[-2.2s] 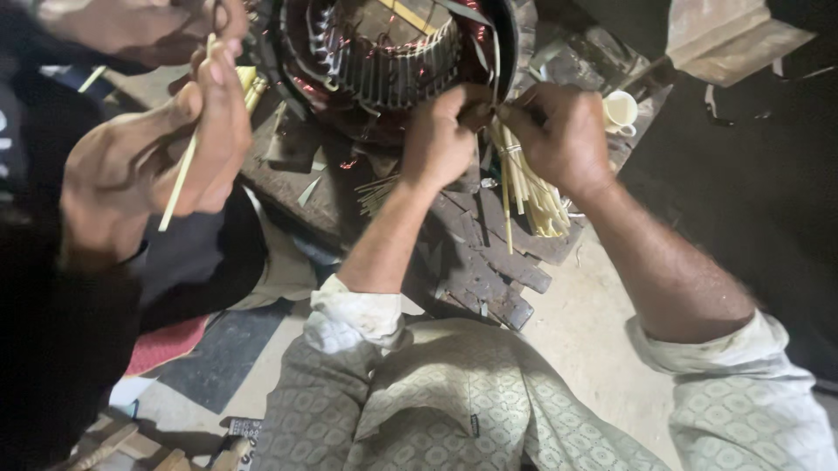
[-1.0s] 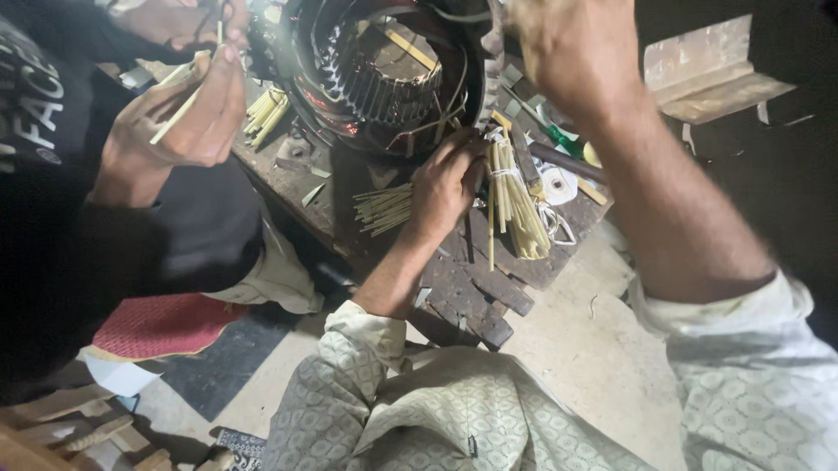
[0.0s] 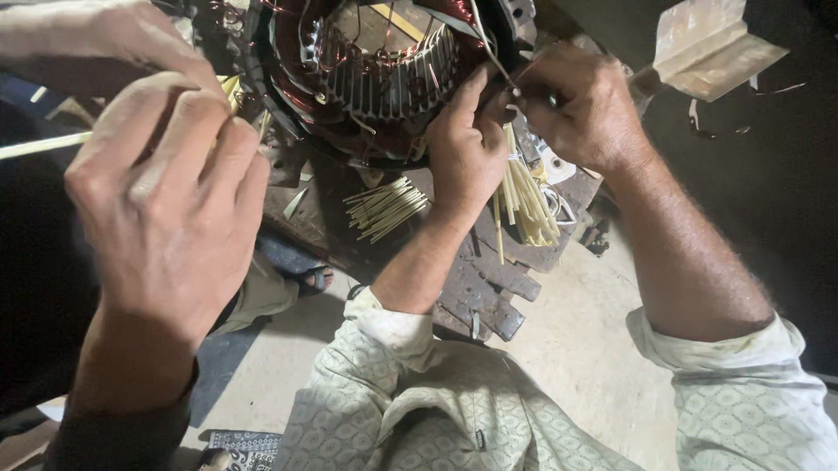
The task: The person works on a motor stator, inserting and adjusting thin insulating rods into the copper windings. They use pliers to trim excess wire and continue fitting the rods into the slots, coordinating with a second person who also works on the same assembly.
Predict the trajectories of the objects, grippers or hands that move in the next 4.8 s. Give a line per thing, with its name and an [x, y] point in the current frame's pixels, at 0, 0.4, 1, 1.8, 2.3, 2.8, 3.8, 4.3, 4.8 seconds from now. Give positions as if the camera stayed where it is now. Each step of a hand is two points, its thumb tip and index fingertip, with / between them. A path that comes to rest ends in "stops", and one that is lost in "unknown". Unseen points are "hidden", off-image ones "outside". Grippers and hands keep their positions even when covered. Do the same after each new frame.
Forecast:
sleeved twisted copper lead: [490, 50] [492, 57] [483, 48] [485, 59] [488, 62] [492, 71] [488, 73] stops
left hand: [485, 110]/[486, 63] [507, 92]/[505, 74] [499, 97]/[509, 81] [491, 100]/[502, 84] [495, 99]/[503, 85] [500, 102]/[508, 95] [492, 104]/[500, 91] stops
right hand: [539, 102]/[524, 79] [533, 109]/[522, 89] [516, 78]/[507, 102] [506, 99]/[509, 97] [531, 102]/[525, 88] [563, 110]/[550, 75] [512, 99]/[519, 97] [553, 84]/[533, 84] [521, 118]/[523, 104]

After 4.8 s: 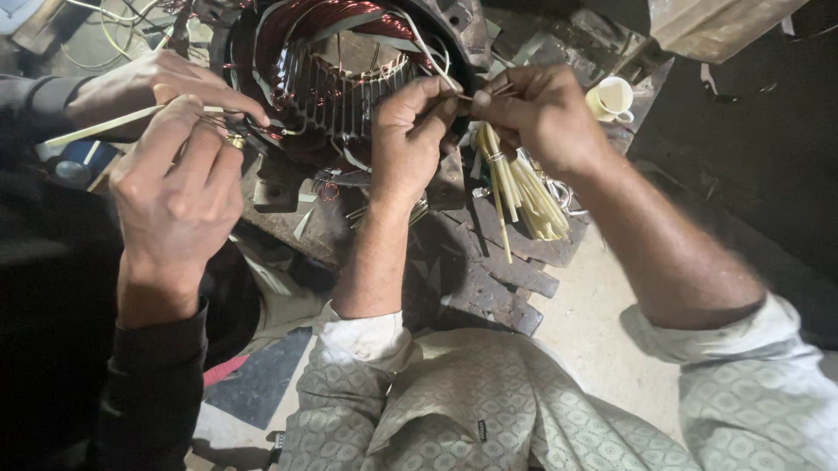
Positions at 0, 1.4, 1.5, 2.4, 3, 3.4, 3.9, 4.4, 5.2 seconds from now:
sleeved twisted copper lead: [443, 73] [448, 65] [448, 65] [463, 65] [455, 76] [455, 76] hidden hidden hidden
sleeved twisted copper lead: hidden [449, 109] [449, 109] [449, 109] [449, 109] [467, 120] [459, 118] [426, 138] [442, 153]
left hand: [454, 99]/[461, 93] [494, 179]/[448, 130] [462, 185]/[410, 136] [496, 156]/[486, 126] [471, 177]/[439, 136] [455, 157]/[440, 125] [467, 174]/[438, 134] [364, 165]/[403, 180] [447, 170]/[458, 173]
right hand: [484, 111]/[485, 96] [515, 142]/[519, 137] [496, 136]/[502, 117] [501, 61]/[508, 73] [482, 112]/[502, 90] [483, 157]/[470, 130] [490, 137]/[503, 149] [481, 142]/[485, 140] [494, 130]/[501, 122]

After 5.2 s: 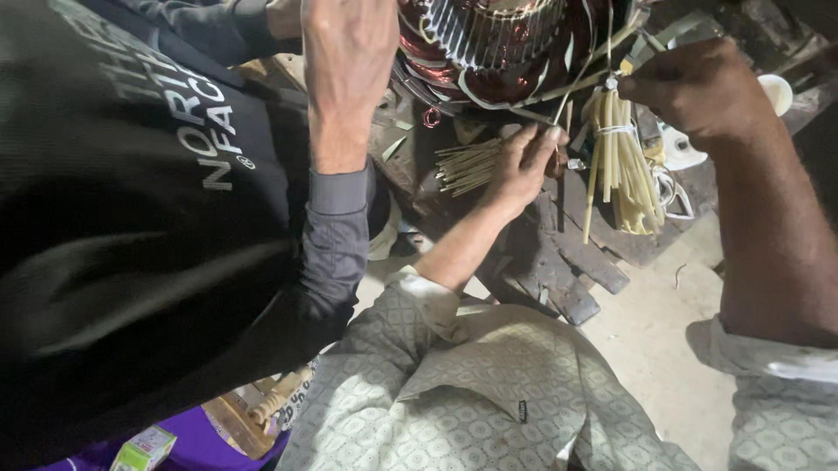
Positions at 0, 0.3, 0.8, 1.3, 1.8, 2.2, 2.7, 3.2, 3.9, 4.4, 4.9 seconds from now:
sleeved twisted copper lead: [571, 92] [562, 111] [561, 103] stops
left hand: [560, 124]/[570, 134] [543, 141]/[547, 157] [533, 140]/[539, 153] [532, 255]/[522, 243] [490, 129]/[472, 101] [476, 147]/[476, 149] [461, 136]/[468, 142] [538, 163]/[530, 135] [443, 89]/[421, 89] [426, 100]/[418, 104] [503, 132]/[506, 157]
right hand: [630, 90]/[641, 83] [651, 130]/[652, 129] [580, 253]/[582, 252] [592, 254]/[592, 245] [571, 236]/[577, 225] [539, 283]/[547, 271] [547, 262]/[556, 253] [539, 254]/[542, 240] [525, 275]/[526, 264] [536, 277]/[540, 268] [555, 236]/[562, 231]

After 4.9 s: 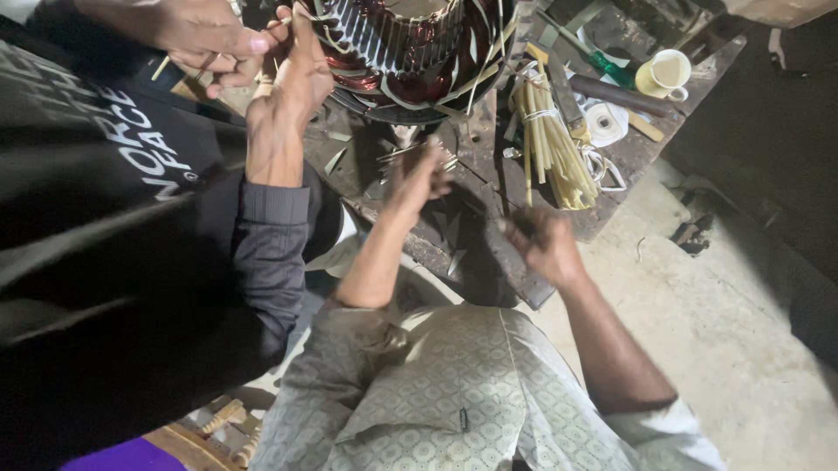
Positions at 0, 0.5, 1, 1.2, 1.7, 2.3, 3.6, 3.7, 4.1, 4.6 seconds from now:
sleeved twisted copper lead: [474, 89] [470, 109] [464, 95] hidden hidden hidden hidden hidden hidden hidden
left hand: [435, 131]/[445, 155] [485, 147]/[489, 168] [397, 265]/[404, 272] [369, 336]/[369, 338] [354, 462]/[364, 463] [366, 377]/[368, 373] outside outside outside outside
right hand: [501, 223]/[507, 217] [518, 142]/[530, 133] [537, 169]/[552, 137] [526, 131]/[534, 115] [528, 137]/[537, 112] [516, 227]/[525, 224] unknown

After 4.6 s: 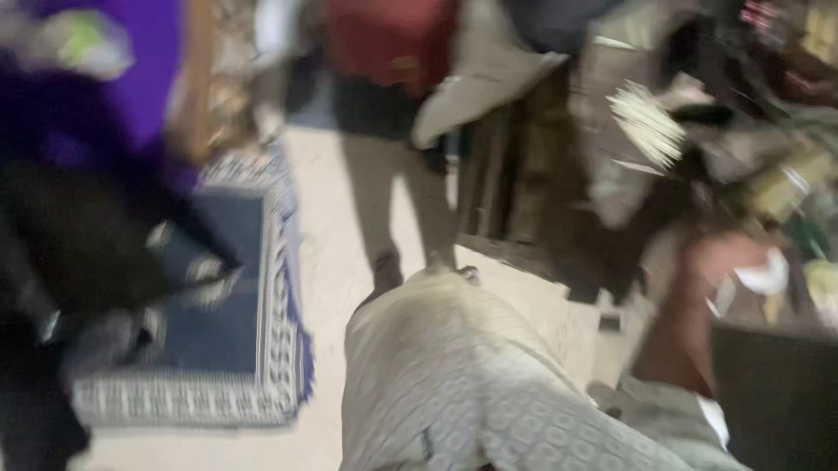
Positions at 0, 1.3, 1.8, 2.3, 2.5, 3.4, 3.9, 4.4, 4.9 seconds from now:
red-handled pliers: hidden [630, 241] [645, 224] [639, 220] [629, 250] [636, 235] [640, 227] [639, 232] [673, 239]
sleeved twisted copper lead: hidden [735, 152] [747, 151] [761, 149] [755, 152] [760, 151] [764, 152] [781, 149] [764, 154]
left hand: [36, 416]/[5, 450] [731, 139]/[723, 164] [740, 149]/[730, 165] [758, 149]/[745, 167] [750, 152]/[740, 172] [754, 154]/[741, 168] [753, 158]/[740, 174] [762, 156]/[747, 171] [742, 163]/[733, 175]
right hand: [719, 200]/[738, 205] [598, 252]/[631, 247] [608, 239]/[647, 235] [628, 248]/[599, 231] [594, 258]/[616, 248] [596, 245]/[623, 245] [594, 239]/[658, 249] [620, 241]/[625, 231] [630, 259]/[688, 260]

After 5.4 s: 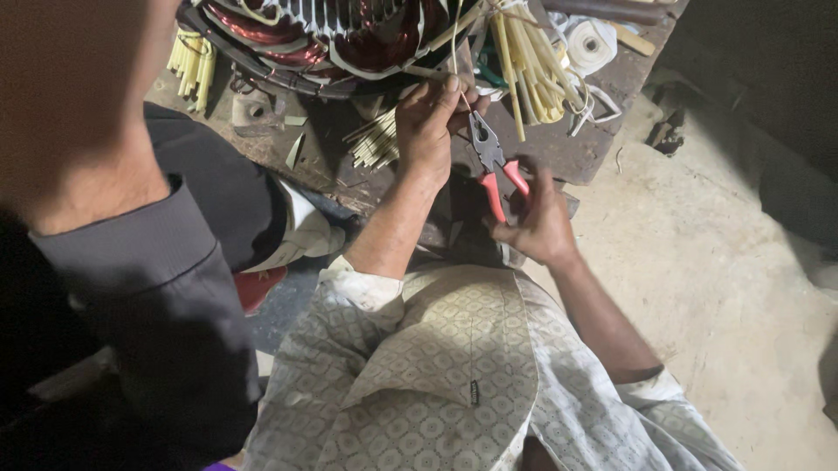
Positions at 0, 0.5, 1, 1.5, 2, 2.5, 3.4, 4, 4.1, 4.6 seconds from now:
red-handled pliers: [494, 165] [495, 172] [521, 144] [502, 162] [618, 100] [583, 56] [591, 54] [579, 21] [573, 35] [602, 24]
sleeved twisted copper lead: [454, 58] [459, 57] [452, 53] [455, 50] outside stops
left hand: [454, 78]/[464, 91] [454, 76]/[464, 83] [451, 73]/[462, 75] [453, 69]/[462, 73] [455, 32]/[489, 35] outside outside outside outside outside
right hand: [494, 220]/[520, 161] [511, 219]/[511, 179] [526, 186]/[554, 159] [537, 188]/[504, 192] [608, 158]/[629, 111] [602, 115]/[620, 73] [609, 116]/[635, 66] [614, 73]/[629, 34] [609, 86]/[622, 48] [635, 84]/[662, 15]

